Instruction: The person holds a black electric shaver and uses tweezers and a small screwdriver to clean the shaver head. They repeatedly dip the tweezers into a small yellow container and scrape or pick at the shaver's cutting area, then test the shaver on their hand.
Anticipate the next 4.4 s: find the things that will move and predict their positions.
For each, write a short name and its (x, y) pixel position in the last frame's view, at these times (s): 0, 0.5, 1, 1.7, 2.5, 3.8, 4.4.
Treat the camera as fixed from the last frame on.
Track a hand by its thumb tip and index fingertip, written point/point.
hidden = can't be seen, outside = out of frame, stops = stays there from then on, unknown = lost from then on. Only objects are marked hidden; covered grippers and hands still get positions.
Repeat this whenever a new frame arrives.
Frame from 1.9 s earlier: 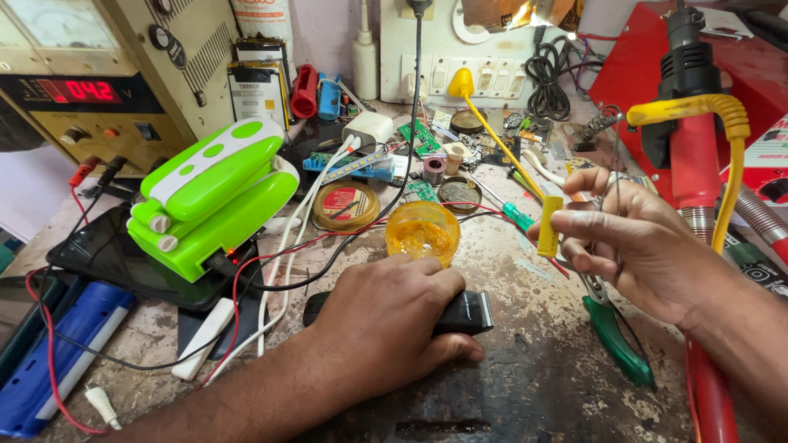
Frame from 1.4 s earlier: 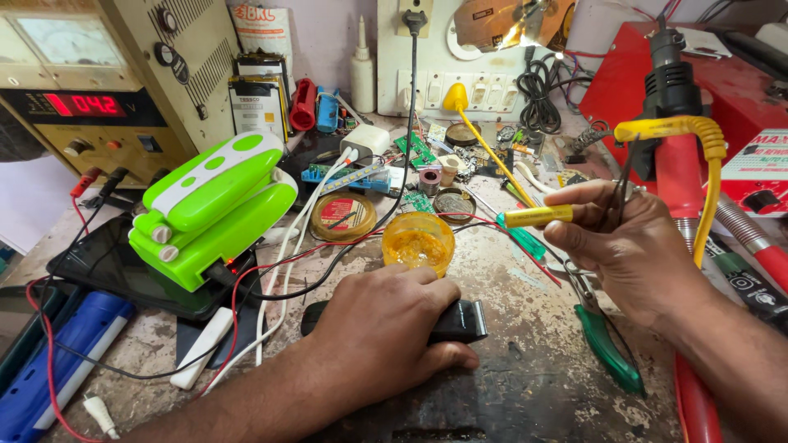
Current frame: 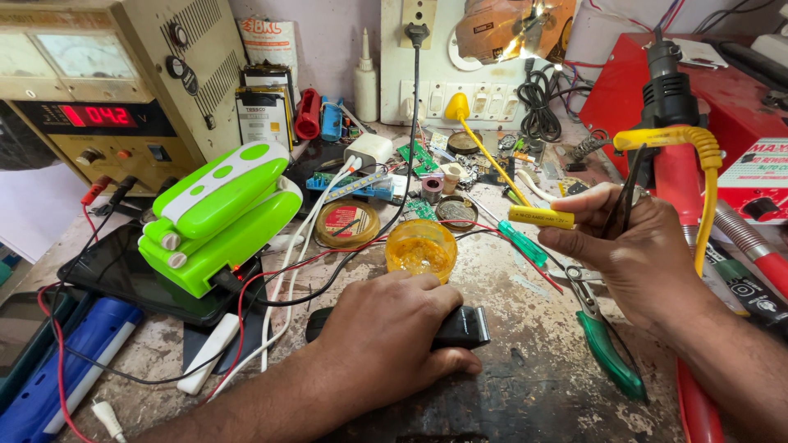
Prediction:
black electric shaver: (412, 326) (412, 326) (412, 326) (414, 327) (438, 315) (482, 352) (483, 358)
yellow cylindrical battery: (542, 218) (545, 214) (547, 213) (539, 215) (513, 215) stops
black metal tweezers: (625, 191) (617, 193) (625, 189) (610, 195) (576, 222) (585, 251) (559, 266)
left hand: (478, 373)/(438, 321) (477, 373)/(436, 322) (478, 374)/(437, 321) (478, 375)/(440, 321) (486, 352)/(445, 305) (518, 312)/(508, 295) (513, 317)/(485, 311)
right hand: (554, 239)/(559, 214) (551, 230)/(559, 208) (570, 225)/(556, 203) (564, 227)/(549, 206) (553, 233)/(555, 224) (534, 273)/(520, 276) (519, 286)/(513, 282)

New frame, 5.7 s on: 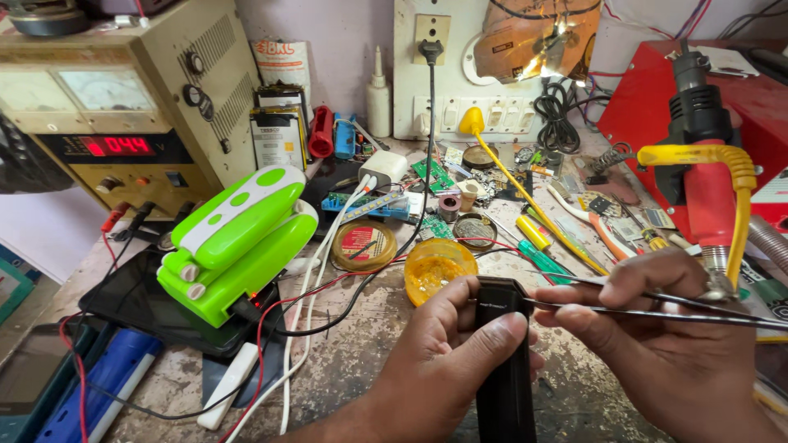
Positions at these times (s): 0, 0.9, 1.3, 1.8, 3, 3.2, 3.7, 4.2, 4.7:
black electric shaver: (504, 373) (504, 373) (507, 370) (504, 376) (500, 379) (499, 380) (461, 366) (447, 387) (484, 363)
black metal tweezers: (659, 308) (650, 314) (659, 272) (657, 270) (660, 271) (657, 270) (631, 243) (543, 282) (560, 335)
left hand: (513, 322)/(517, 301) (505, 310)/(515, 299) (532, 325)/(506, 295) (536, 330)/(518, 308) (536, 331)/(523, 310) (535, 333)/(523, 310) (519, 361)/(482, 326) (511, 363)/(481, 343) (505, 300)/(503, 290)
right hand: (581, 317)/(619, 293) (565, 315)/(604, 297) (602, 286)/(621, 262) (592, 283)/(614, 264) (583, 287)/(608, 268) (577, 284)/(606, 266) (572, 273)/(578, 239) (564, 339)/(599, 349) (565, 318)/(567, 297)

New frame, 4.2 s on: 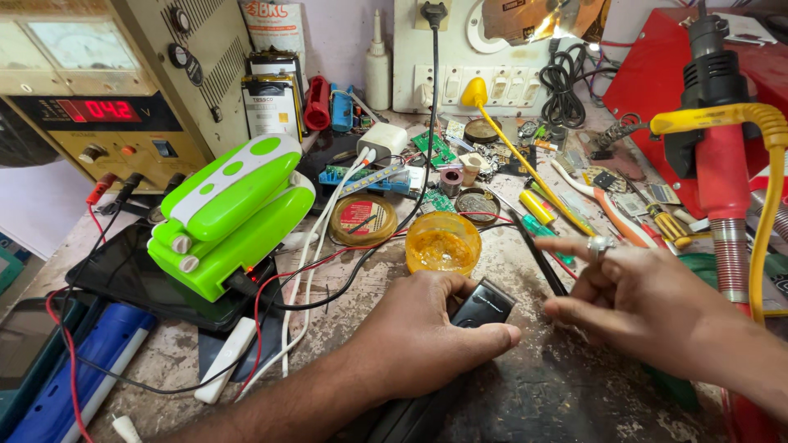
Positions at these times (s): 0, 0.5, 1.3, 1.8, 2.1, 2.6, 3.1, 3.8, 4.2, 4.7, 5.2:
black electric shaver: (446, 363) (484, 339) (543, 305) (550, 315) (545, 313) (547, 318) (542, 320) (543, 320) (543, 310) (539, 309) (536, 310)
black metal tweezers: (542, 261) (557, 312) hidden hidden hidden hidden hidden hidden hidden hidden hidden
left hand: (511, 339)/(480, 320) (507, 276)/(503, 267) (518, 289)/(492, 239) (513, 298)/(516, 224) (510, 294)/(534, 265) (512, 294)/(540, 272) (481, 266)/(538, 259) (484, 269)/(535, 250) (525, 295)/(551, 302) (513, 291)/(539, 304) (501, 279)/(523, 297)
right hand: (562, 316)/(595, 326) (563, 296)/(566, 276) (562, 299)/(522, 306) (559, 296)/(527, 321) (547, 305)/(523, 309) (544, 307)/(525, 323) (535, 320)/(531, 340) (544, 323)/(527, 330) (545, 303)/(533, 324) (541, 296)/(535, 323) (539, 294)/(517, 323)

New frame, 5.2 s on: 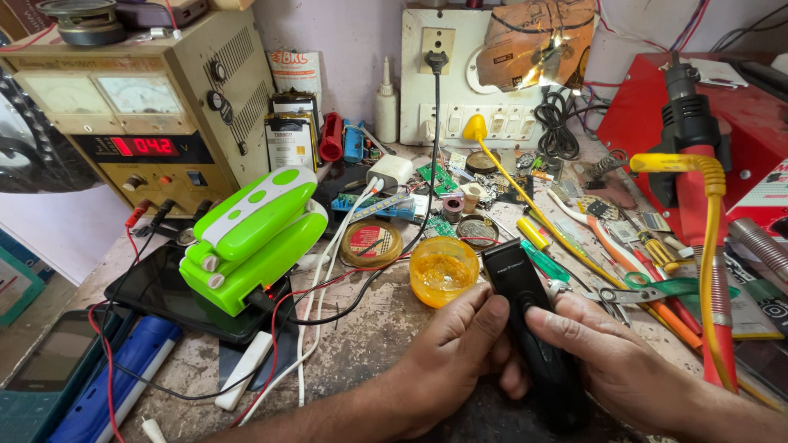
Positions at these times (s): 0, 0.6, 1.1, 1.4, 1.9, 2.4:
black electric shaver: (536, 332) (535, 323) (545, 329) (538, 311) (536, 314) (529, 307)
left hand: (501, 301)/(523, 319) (503, 297)/(531, 309) (515, 312)/(536, 301) (519, 311)/(526, 281) (535, 326)/(532, 284) (518, 310)/(500, 282)
right hand: (539, 316)/(519, 346) (532, 302)/(522, 342) (545, 290)/(520, 326) (539, 290)/(515, 311) (526, 377)/(521, 350) (518, 346)/(530, 352)

